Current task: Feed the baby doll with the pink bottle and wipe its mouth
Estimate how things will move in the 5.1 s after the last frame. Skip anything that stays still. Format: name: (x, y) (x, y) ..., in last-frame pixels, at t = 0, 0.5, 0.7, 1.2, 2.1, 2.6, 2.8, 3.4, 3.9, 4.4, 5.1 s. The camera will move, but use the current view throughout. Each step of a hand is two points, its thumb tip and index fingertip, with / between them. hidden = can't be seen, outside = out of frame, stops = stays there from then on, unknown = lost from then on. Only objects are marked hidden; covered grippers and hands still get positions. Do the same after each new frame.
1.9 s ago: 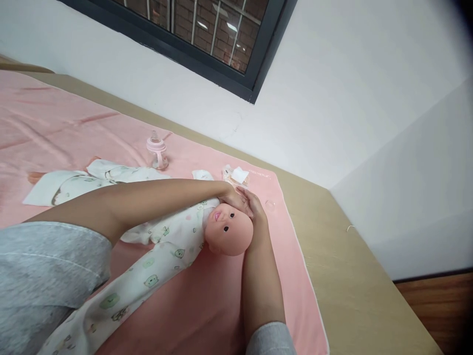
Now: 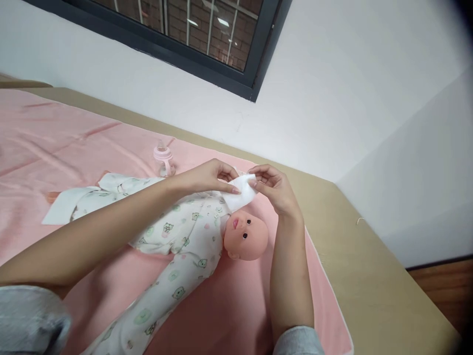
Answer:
white tissue: (240, 192) (228, 182) (217, 179) (220, 206) (224, 223) (224, 220) (224, 217) (230, 208) (233, 205) (234, 205) (236, 210)
left hand: (241, 193)/(241, 189) (233, 194)/(235, 189) (232, 191)/(231, 190) (231, 211)/(215, 211) (224, 222)/(221, 228) (221, 220)/(221, 226) (222, 219)/(222, 223) (224, 212)/(232, 219) (223, 210)/(235, 218) (222, 208)/(234, 218) (220, 213)/(236, 225)
right hand: (251, 182)/(251, 174) (238, 176)/(243, 158) (226, 182)/(233, 158) (254, 172)/(254, 164) (244, 190)/(243, 192) stops

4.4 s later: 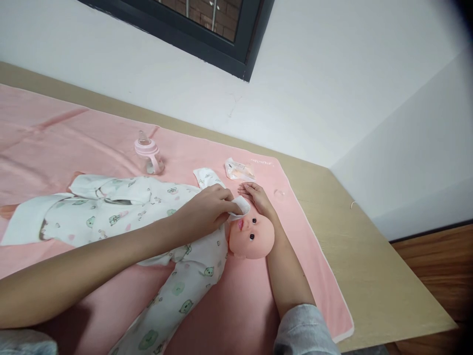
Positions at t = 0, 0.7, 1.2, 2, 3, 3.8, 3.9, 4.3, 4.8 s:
white tissue: (240, 207) (243, 213) (242, 210) (238, 219) (237, 213) (240, 209) (240, 209) (240, 206) (244, 213)
left hand: (224, 208)/(237, 218) (222, 215)/(241, 225) (223, 211)/(240, 222) (228, 225)/(230, 233) (229, 221)/(228, 229) (231, 215)/(239, 219) (230, 216)/(238, 220) (223, 211)/(238, 217) (222, 217)/(242, 225)

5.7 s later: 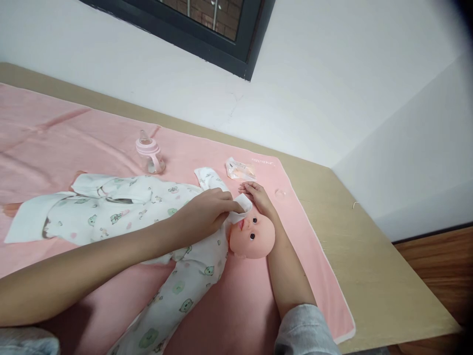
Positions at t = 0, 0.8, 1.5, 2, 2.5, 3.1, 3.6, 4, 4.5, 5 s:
white tissue: (242, 206) (222, 178) (246, 175) (254, 175) (242, 167) (242, 167) (242, 167) (242, 167) (242, 167) hidden
pink baby bottle: (150, 153) (150, 153) (150, 153) (150, 153) (139, 152) (143, 152) (145, 148) (152, 136) (185, 142) (213, 175)
clear bottle cap: (281, 192) hidden hidden hidden hidden (280, 188) (281, 191) (281, 191) (282, 166) (252, 167)
left hand: (224, 209)/(239, 216) (206, 176)/(219, 180) (178, 137)/(180, 118) unknown
right hand: (245, 185)/(243, 185) (238, 187)/(221, 189) (255, 177)/(248, 176) (261, 172)/(257, 167) (255, 171)/(254, 166) (274, 193)/(286, 184) (275, 196)/(288, 187) (276, 195)/(288, 186) (273, 168)/(285, 160) (236, 182)/(262, 144)

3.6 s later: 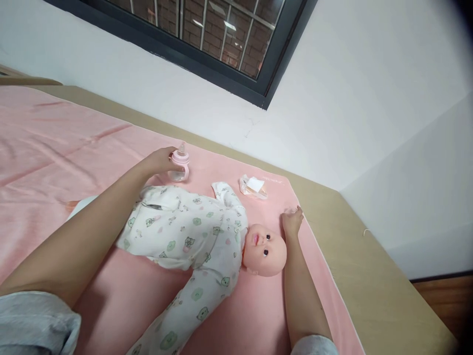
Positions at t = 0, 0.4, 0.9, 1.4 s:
pink baby bottle: (180, 163) (191, 155) (223, 164) (245, 193)
clear bottle cap: (290, 210) (290, 210) (295, 187) (274, 188)
left hand: (184, 169)/(182, 158) (195, 158)/(187, 141) (221, 176)/(224, 156) (241, 203)/(248, 183)
right hand: (285, 215)/(298, 206) (285, 214)/(298, 206) (287, 188)/(298, 182) (262, 200)/(284, 170)

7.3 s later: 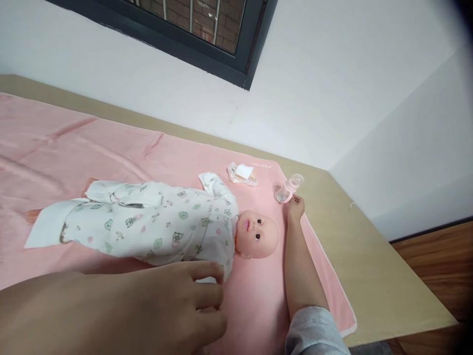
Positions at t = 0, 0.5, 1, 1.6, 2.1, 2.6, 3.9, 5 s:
pink baby bottle: (287, 189) (287, 189) (288, 189) (288, 189) (288, 189) (285, 187) (228, 181) hidden
clear bottle cap: (296, 181) (296, 181) (296, 182) (297, 182) (296, 182) (295, 179) (297, 174) (283, 195)
right hand: (290, 197)/(292, 197) (302, 185)/(313, 180) (285, 188)/(307, 175) (285, 186)/(307, 177) (286, 187)/(306, 179) (284, 182)/(301, 175) (267, 187)/(344, 145) (276, 199)/(288, 190)

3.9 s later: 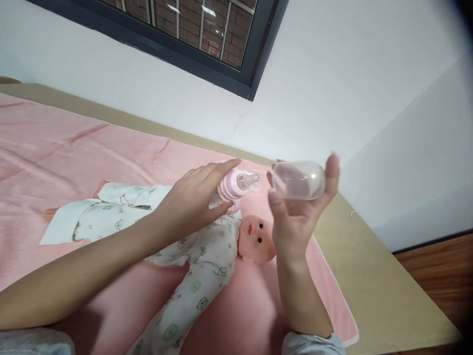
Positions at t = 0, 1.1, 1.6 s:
pink baby bottle: (233, 185) hidden (159, 165)
clear bottle cap: (298, 180) (284, 201) (286, 202)
right hand: (271, 192)/(340, 156) (278, 205)/(289, 196) (277, 205)/(294, 196)

